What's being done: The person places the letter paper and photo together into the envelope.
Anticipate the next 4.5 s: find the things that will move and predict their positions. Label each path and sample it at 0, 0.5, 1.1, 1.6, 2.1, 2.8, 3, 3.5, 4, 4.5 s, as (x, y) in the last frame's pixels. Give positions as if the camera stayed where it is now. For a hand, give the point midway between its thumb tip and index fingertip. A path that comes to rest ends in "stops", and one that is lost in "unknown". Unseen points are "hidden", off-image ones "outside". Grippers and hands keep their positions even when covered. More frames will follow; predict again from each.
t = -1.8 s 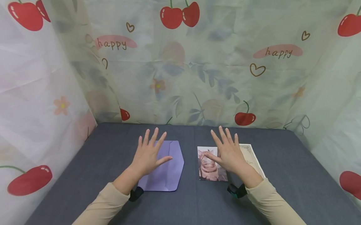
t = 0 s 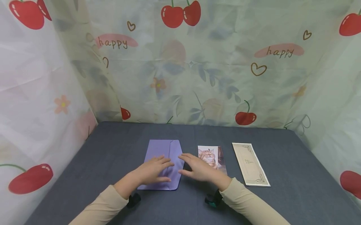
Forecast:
left hand: (173, 170) (172, 174) (173, 175) (170, 175) (169, 176) (166, 177) unknown
right hand: (179, 161) (177, 164) (176, 166) (176, 169) (176, 169) (176, 169) (176, 169) (177, 168) (180, 164) (190, 161)

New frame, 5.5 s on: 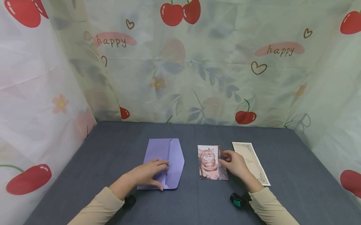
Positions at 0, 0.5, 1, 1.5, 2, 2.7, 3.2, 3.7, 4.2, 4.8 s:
cat photo: (212, 162) (212, 162) (212, 163) (212, 162) (212, 160) (212, 156) (210, 154) (207, 155) (204, 156) (200, 156)
right hand: (220, 155) (221, 158) (220, 159) (222, 157) (222, 154) (222, 150) (221, 149) (218, 149) (215, 150) (211, 151)

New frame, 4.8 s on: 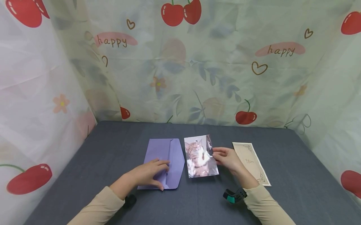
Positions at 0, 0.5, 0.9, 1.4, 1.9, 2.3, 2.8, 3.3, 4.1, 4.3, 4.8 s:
cat photo: (200, 156) (196, 157) (194, 159) (191, 160) (189, 161) (187, 161) (186, 162) (184, 162) (181, 163) (180, 163) (178, 162)
right hand: (211, 151) (208, 151) (205, 152) (202, 153) (200, 154) (199, 154) (197, 156) (196, 156) (192, 156) (191, 156) (189, 155)

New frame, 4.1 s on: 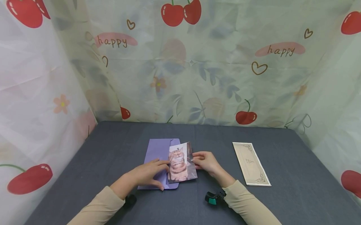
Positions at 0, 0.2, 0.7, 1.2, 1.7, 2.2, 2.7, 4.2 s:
cat photo: (181, 163) (180, 163) (178, 162) (176, 162) (175, 162) (173, 162) stops
right hand: (192, 156) (191, 156) (189, 155) (187, 155) (185, 155) (182, 155) (180, 155) (175, 156)

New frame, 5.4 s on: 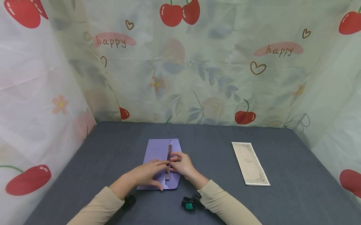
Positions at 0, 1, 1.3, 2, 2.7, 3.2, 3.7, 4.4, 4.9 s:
right hand: (171, 157) (170, 157) (170, 157) (178, 156) (208, 154) (235, 149) (255, 154) (255, 159) (255, 159)

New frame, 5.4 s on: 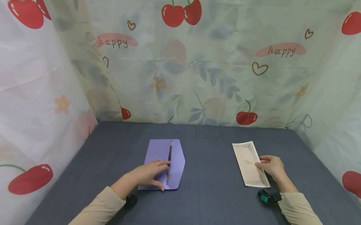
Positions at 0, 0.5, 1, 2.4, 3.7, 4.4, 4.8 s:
cream folded letter paper: (250, 164) (250, 163) (246, 159) (237, 157) (229, 157) (223, 158) (220, 159)
right hand: (256, 160) (256, 156) (252, 152) (243, 149) (234, 149) (229, 150) (226, 150)

